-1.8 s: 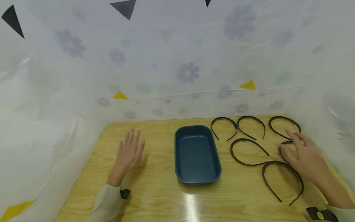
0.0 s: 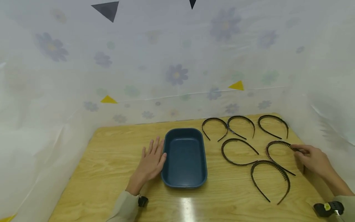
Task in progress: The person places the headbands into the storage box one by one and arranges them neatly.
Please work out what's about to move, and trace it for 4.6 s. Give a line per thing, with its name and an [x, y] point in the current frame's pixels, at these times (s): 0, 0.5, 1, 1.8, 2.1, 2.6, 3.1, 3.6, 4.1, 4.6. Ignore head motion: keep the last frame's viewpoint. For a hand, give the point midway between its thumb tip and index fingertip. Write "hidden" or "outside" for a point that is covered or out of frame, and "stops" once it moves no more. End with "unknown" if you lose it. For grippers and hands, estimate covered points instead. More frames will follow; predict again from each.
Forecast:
black toothed headband: [284, 155] [284, 155] [283, 153] [282, 143] [278, 141] [268, 135] [257, 133] [246, 130] [234, 125] [220, 123]
right hand: [295, 149] [297, 149] [298, 147] [299, 142] [295, 140] [286, 136] [275, 134] [263, 128] [251, 123] [237, 120]

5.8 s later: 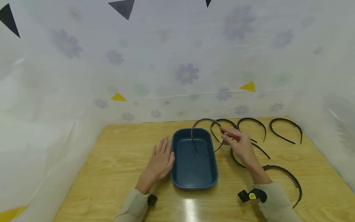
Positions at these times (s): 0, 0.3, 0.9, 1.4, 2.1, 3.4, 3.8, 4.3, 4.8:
black toothed headband: [207, 135] [204, 138] [197, 144] [193, 147] [191, 151] [191, 155] stops
right hand: [223, 132] [220, 134] [211, 139] [206, 142] [201, 144] [200, 147] [200, 147] [199, 146] [207, 139]

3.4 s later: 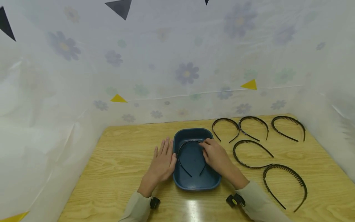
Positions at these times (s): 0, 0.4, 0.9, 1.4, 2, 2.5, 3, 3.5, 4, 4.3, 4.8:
right hand: [202, 148] [202, 147] [201, 146] [209, 139] [232, 136] [252, 141] [272, 150] [283, 158] [291, 169] [295, 174] [295, 178]

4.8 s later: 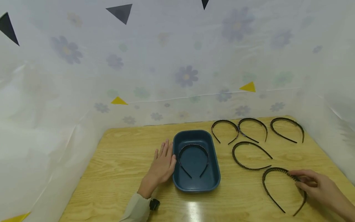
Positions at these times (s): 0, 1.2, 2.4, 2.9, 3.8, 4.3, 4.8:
black toothed headband: [284, 188] [283, 178] [263, 166] [257, 161] [243, 151] [233, 147] [221, 143]
right hand: [294, 179] [296, 170] [279, 158] [273, 152] [260, 143] [249, 138] [236, 135]

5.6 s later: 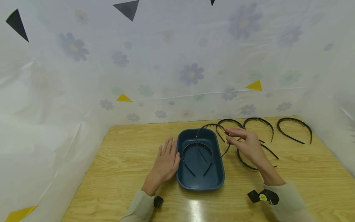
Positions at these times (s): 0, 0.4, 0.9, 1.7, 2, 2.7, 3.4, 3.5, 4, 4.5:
black toothed headband: [213, 140] [209, 142] [204, 146] [199, 151] [198, 153] stops
right hand: [227, 134] [222, 135] [217, 138] [211, 143] [208, 144] [207, 145] [205, 147] stops

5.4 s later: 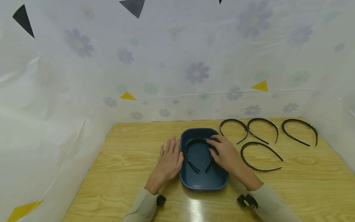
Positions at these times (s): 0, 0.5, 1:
right hand: [210, 145] [223, 144] [240, 137]

